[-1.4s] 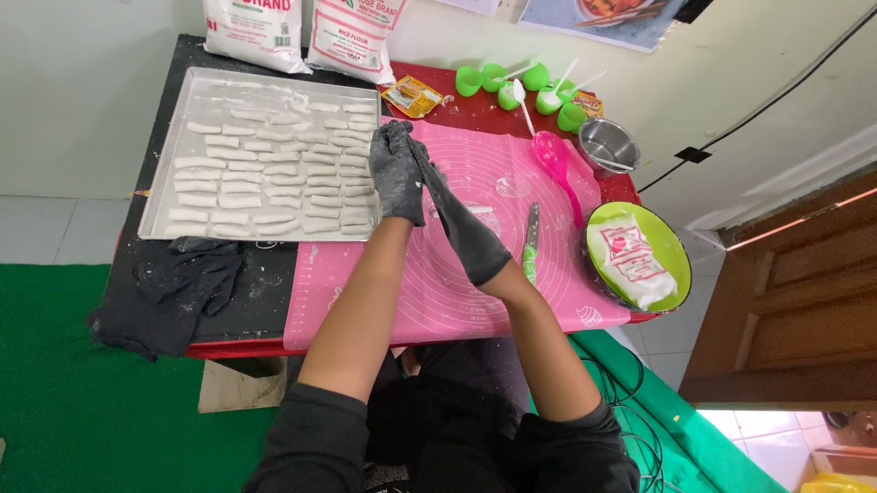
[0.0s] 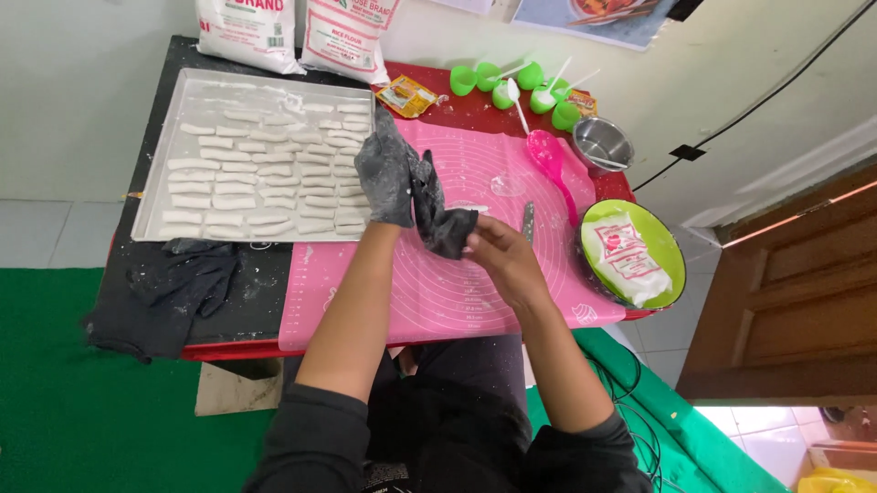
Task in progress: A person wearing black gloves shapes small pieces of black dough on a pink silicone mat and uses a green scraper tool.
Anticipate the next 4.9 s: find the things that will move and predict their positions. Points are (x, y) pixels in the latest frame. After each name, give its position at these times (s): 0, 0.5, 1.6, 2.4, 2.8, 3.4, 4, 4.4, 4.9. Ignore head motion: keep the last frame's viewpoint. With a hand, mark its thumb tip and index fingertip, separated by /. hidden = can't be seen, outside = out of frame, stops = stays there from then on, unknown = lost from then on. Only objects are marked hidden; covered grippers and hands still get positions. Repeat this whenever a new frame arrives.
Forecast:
black flour-dusted glove: (438, 219) (562, 181) (587, 228) stops
black flour-dusted glove: (385, 173) (410, 178) (422, 178) (422, 177) (423, 178) (422, 178) (434, 188) (426, 185) (436, 176)
left hand: (393, 119)/(406, 140) (449, 130)/(458, 158) (430, 125)/(473, 141) (409, 119)/(470, 128) (411, 121)/(470, 133) (417, 123)/(475, 139) (472, 151)/(481, 154) (464, 151)/(463, 122) (487, 157)/(480, 117)
right hand: (469, 241)/(466, 218) (611, 134)/(613, 130) (602, 201)/(592, 188) (496, 165)/(495, 165) (490, 156)/(491, 155) (493, 148)/(495, 149) (511, 141)/(510, 144) (468, 155)/(472, 156) (502, 136)/(501, 138)

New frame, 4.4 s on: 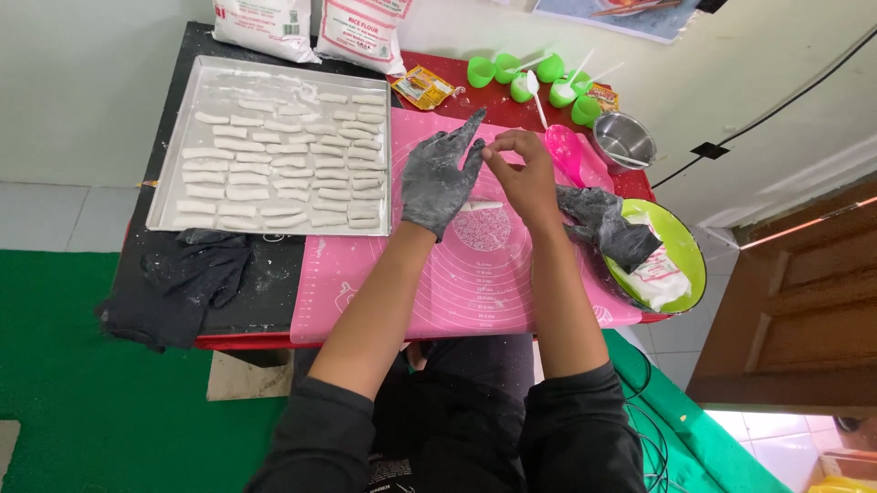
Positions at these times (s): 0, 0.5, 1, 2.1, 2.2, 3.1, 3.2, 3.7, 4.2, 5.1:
black flour-dusted glove: (441, 178) (452, 170) (440, 174) (471, 165) (470, 160) (489, 154) (489, 154) (489, 178) (509, 159) (516, 141)
left hand: (481, 144)/(481, 115) (504, 151)/(499, 110) (467, 124)/(458, 104) (482, 197)/(480, 197) (479, 188)/(481, 190) (471, 141)/(491, 138) (472, 143)/(490, 140) (486, 182)/(492, 189) (504, 166)/(507, 164) (466, 147)/(469, 144)
right hand: (485, 149)/(489, 150) (520, 129)/(519, 132) (485, 172)/(488, 173) (498, 151)/(501, 153) (495, 160)/(497, 163) (542, 137)/(543, 138) (541, 135)/(543, 135) (508, 149)/(512, 148) (560, 114)/(557, 119) (599, 128)/(597, 116)

